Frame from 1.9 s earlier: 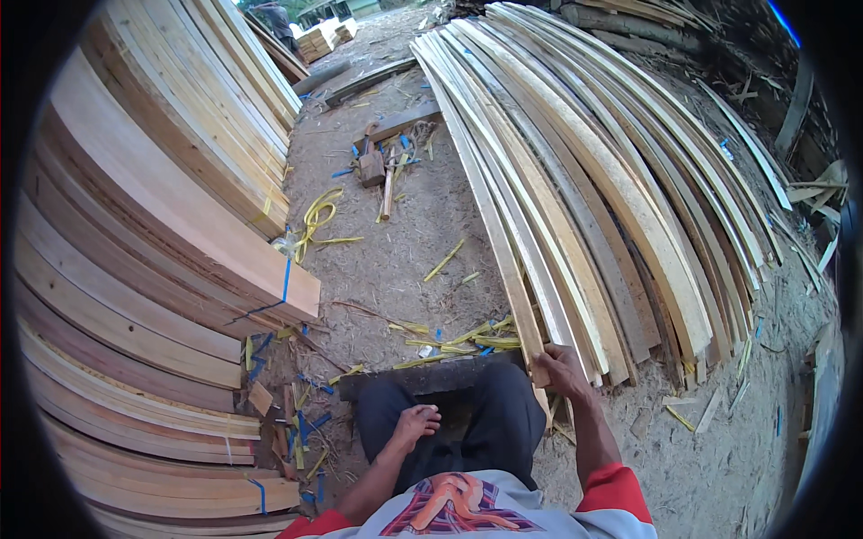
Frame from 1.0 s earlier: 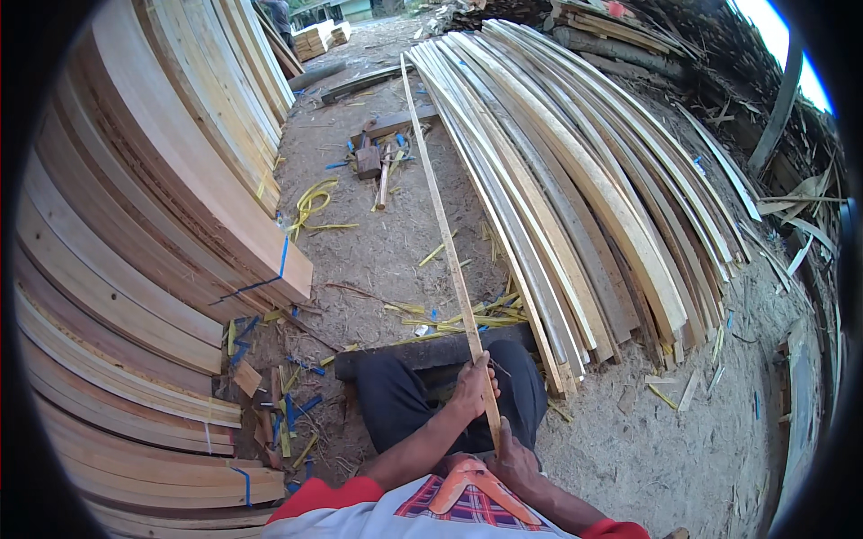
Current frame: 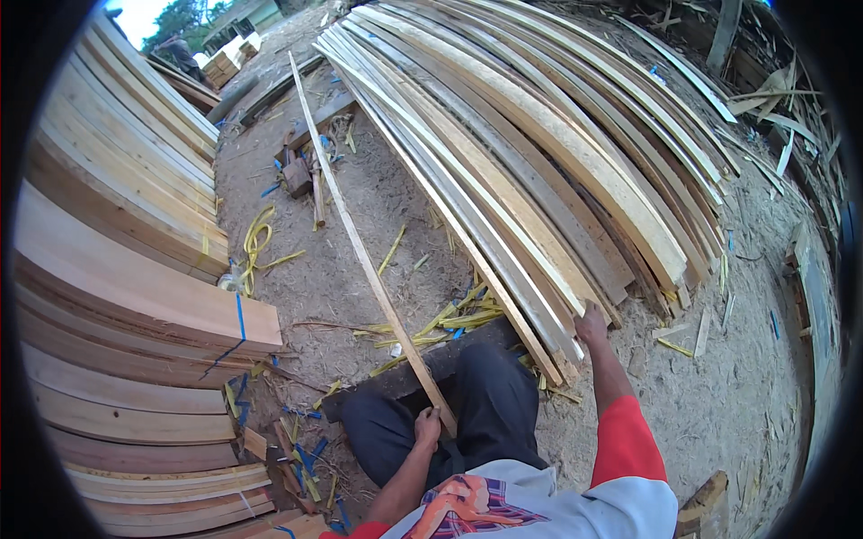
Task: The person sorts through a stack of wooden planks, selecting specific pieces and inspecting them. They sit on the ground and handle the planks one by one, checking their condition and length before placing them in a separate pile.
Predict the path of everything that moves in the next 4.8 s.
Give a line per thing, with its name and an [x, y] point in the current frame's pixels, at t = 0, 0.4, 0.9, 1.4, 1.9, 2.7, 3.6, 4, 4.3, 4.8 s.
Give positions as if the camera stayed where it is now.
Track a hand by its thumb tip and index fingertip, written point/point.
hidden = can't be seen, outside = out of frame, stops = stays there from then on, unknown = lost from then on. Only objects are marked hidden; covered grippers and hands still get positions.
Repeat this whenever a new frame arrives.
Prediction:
long thin tan wooden strip: [357, 243] [355, 241] [352, 240] [342, 285] [361, 285] [401, 317] [387, 293] [370, 266] [364, 248] [358, 254]
long thin pale yellow wooden strip: [472, 181] [450, 179] [353, 236] [375, 265] [375, 254] [417, 296] [405, 288] [388, 257] [380, 241] [374, 241]
long rough light brown wooden strip: hidden hidden hidden hidden hidden hidden hidden [439, 211] [440, 199] [410, 241]
left hand: [436, 407]/[433, 408] [442, 409]/[439, 412] [433, 400]/[441, 401] [420, 373]/[445, 370] [417, 376]/[426, 375] [466, 407]/[460, 405] [471, 428]/[464, 430] [463, 423]/[456, 417] [467, 428]/[461, 421] [429, 321]/[458, 313]
right hand: [577, 316]/[588, 300] [559, 326]/[562, 318] [365, 359]/[359, 364] [455, 474]/[464, 465] [446, 400]/[447, 378] [469, 404]/[469, 390] [472, 431]/[480, 426] [529, 341]/[534, 331] [541, 347]/[542, 335] [463, 389]/[473, 340]

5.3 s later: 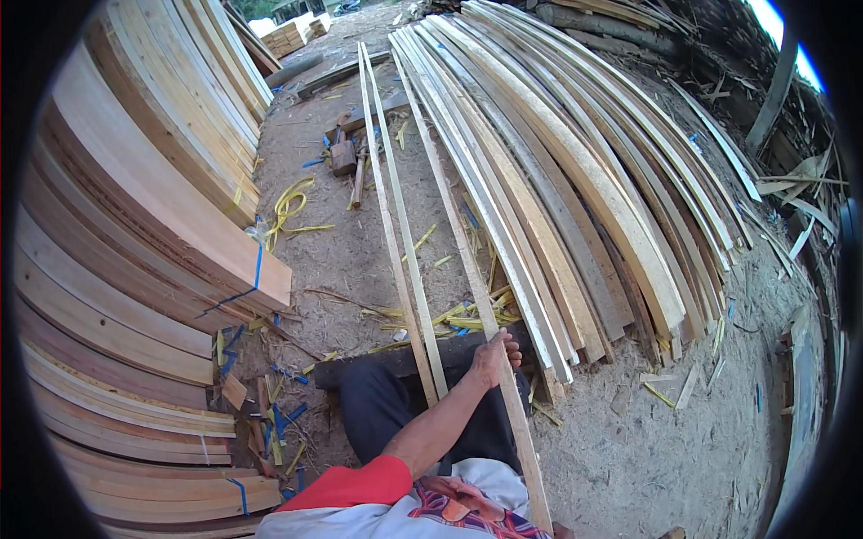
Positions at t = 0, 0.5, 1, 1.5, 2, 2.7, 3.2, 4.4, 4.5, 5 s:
long thin pale yellow wooden strip: [403, 222] [403, 222] [403, 222] [411, 251] [418, 276] [424, 293] [413, 230] [406, 217] stops
long rough light brown wooden strip: [465, 249] [438, 248] [424, 244] [413, 243] [408, 281] [411, 296] [403, 235] [394, 221] stops
left hand: [502, 327]/[509, 339] [474, 340]/[490, 358] [452, 307]/[461, 310] [451, 352]/[426, 341] [442, 389]/[428, 383] [445, 415]/[437, 415] [458, 426]/[443, 410] [364, 387]/[341, 387] [369, 398]/[342, 394] [402, 440]/[359, 420]
right hand: [539, 528]/[541, 522] [527, 514]/[526, 511] [522, 497]/[518, 493] [449, 400]/[451, 386] [475, 414]/[475, 416] [465, 446]/[452, 443] [462, 449]/[459, 444] [487, 378]/[513, 355] [486, 397]/[513, 370] [484, 415]/[515, 389]

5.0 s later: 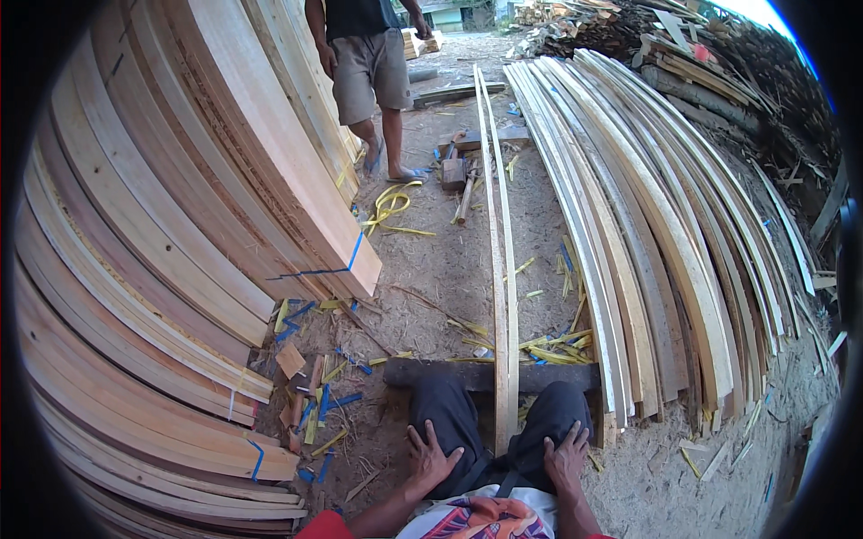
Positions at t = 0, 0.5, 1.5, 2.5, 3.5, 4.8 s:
left hand: [462, 451]/[425, 422] [467, 431]/[434, 403] [467, 477]/[442, 451] [321, 55]/[315, 73] [454, 459]/[429, 418] [450, 394]/[430, 375]
right hand: [547, 444]/[581, 425] [560, 438]/[597, 420] [535, 481]/[557, 459] outside [557, 452]/[587, 427] [615, 419]/[614, 421]

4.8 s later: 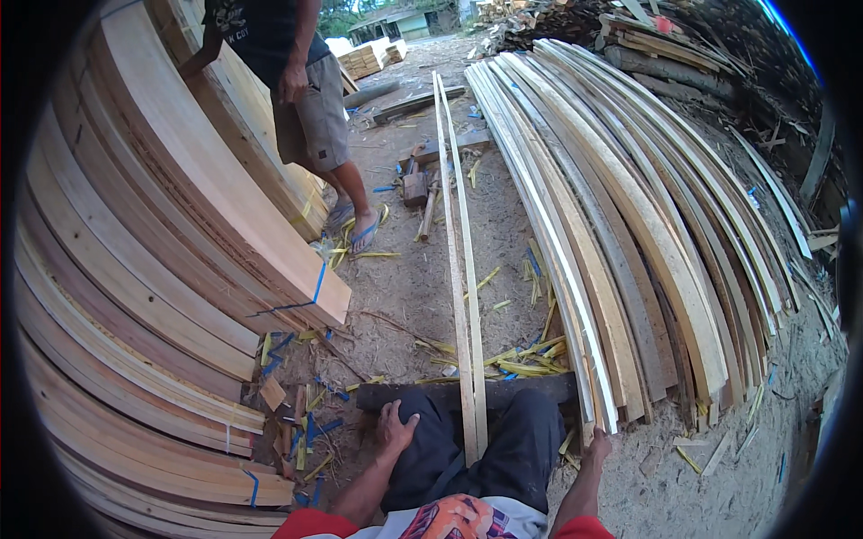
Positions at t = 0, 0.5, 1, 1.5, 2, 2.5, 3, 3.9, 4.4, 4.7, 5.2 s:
long rough light brown wooden strip: [454, 256] [454, 256] [454, 256] [454, 256] [454, 256] [454, 256] [454, 256] [473, 316] [470, 353] [470, 355] [460, 307]
long rough whitish wooden strip: [549, 236] [553, 247] [474, 224] [477, 293] [505, 304] [492, 307] [481, 305] [480, 330] [476, 362] [476, 363] [470, 311]
left hand: [417, 418]/[397, 401] [412, 417]/[393, 399] [414, 415]/[395, 400] [465, 391]/[459, 386] [532, 393]/[545, 405] [530, 428]/[541, 439] [542, 482]/[549, 500] [473, 430]/[473, 437] [473, 434]/[480, 441] [472, 435]/[480, 440] [489, 448]/[488, 450]
right hand: [598, 424]/[599, 425] [596, 403]/[587, 408] [487, 331]/[461, 320] [497, 453]/[492, 454] outside outside outside [484, 448]/[496, 443] [481, 463]/[489, 464] [481, 471]/[489, 472] [479, 467]/[488, 463]

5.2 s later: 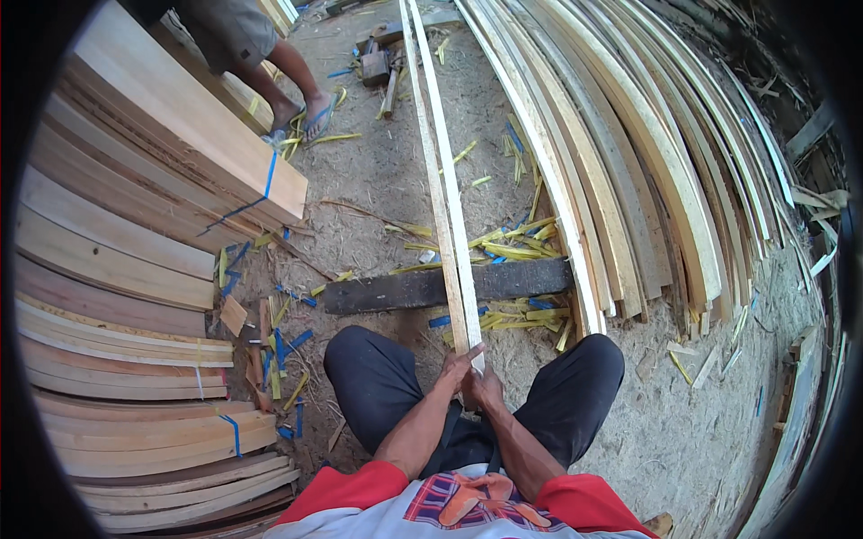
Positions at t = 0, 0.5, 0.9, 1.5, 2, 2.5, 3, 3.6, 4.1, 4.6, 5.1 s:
long rough light brown wooden strip: [434, 182] [431, 158] [430, 130] [440, 120] [435, 149] [435, 149] [435, 149] [435, 149] [435, 149] [453, 239] [452, 239]
long rough whitish wooden strip: [450, 182] [449, 159] [450, 133] [452, 127] [451, 146] [451, 146] [451, 146] [451, 146] hidden hidden hidden
long smooth white wooden strip: [542, 148] [542, 148] [538, 113] [551, 130] [529, 168] [493, 168] [473, 153] [455, 143] [447, 161] [456, 230] [455, 238]
left hand: [482, 346]/[478, 347] [469, 340]/[450, 334] [415, 340]/[386, 314] [485, 291]/[465, 279] [536, 277]/[546, 294] [508, 251]/[520, 267] [489, 231]/[493, 235] [471, 207]/[469, 200] [474, 241]/[460, 226] [480, 299]/[461, 288] [476, 313]/[459, 299]
right hand: [472, 368]/[479, 363] [494, 347]/[500, 339] [578, 315]/[595, 299] [567, 383]/[557, 376] [544, 481]/[541, 472] [536, 471]/[534, 461] [515, 421]/[517, 415] [484, 343]/[483, 349] [478, 351]/[481, 352] [508, 380]/[492, 388] [478, 437]/[472, 436]

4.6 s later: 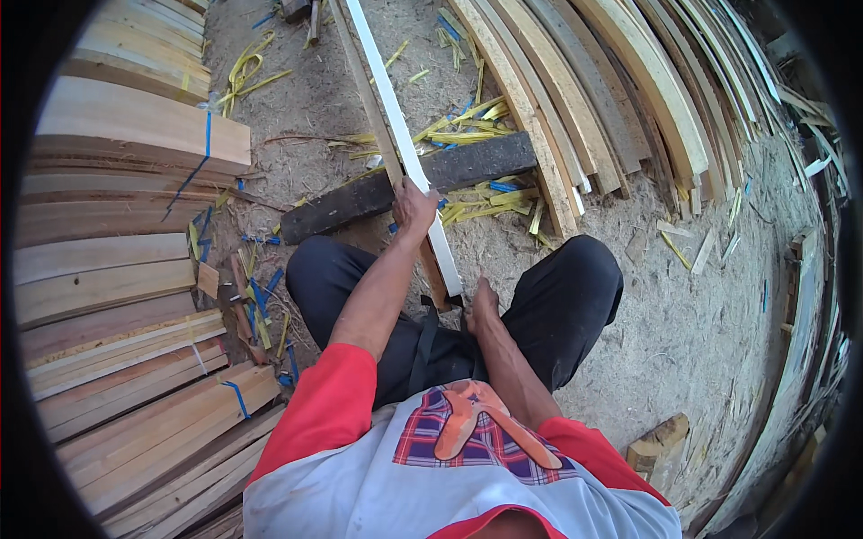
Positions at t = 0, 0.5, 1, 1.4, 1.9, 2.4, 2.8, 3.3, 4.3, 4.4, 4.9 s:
long rough light brown wooden strip: [379, 128] [385, 132] [383, 134] [382, 128] [360, 79] stops
long smooth white wooden strip: [399, 128] [399, 136] [404, 138] [404, 132] [381, 75] stops
left hand: [435, 192]/[413, 184] [433, 207]/[413, 195] [440, 211]/[411, 195] [442, 207]/[409, 191] [498, 280]/[497, 254] [488, 402]/[487, 395] [503, 385]/[500, 378] [514, 385]/[513, 378] [382, 428]/[388, 426] [400, 439]/[406, 436] [434, 447]/[439, 443]
right hand: [484, 275]/[471, 287] [459, 341]/[454, 341] [541, 298]/[542, 286] [592, 351]/[595, 341] [542, 366]/[542, 350] [530, 432]/[524, 413] [522, 423]/[518, 409] [526, 376]/[537, 370] [393, 313]/[409, 305] [398, 310]/[413, 303] [384, 257]/[379, 254]

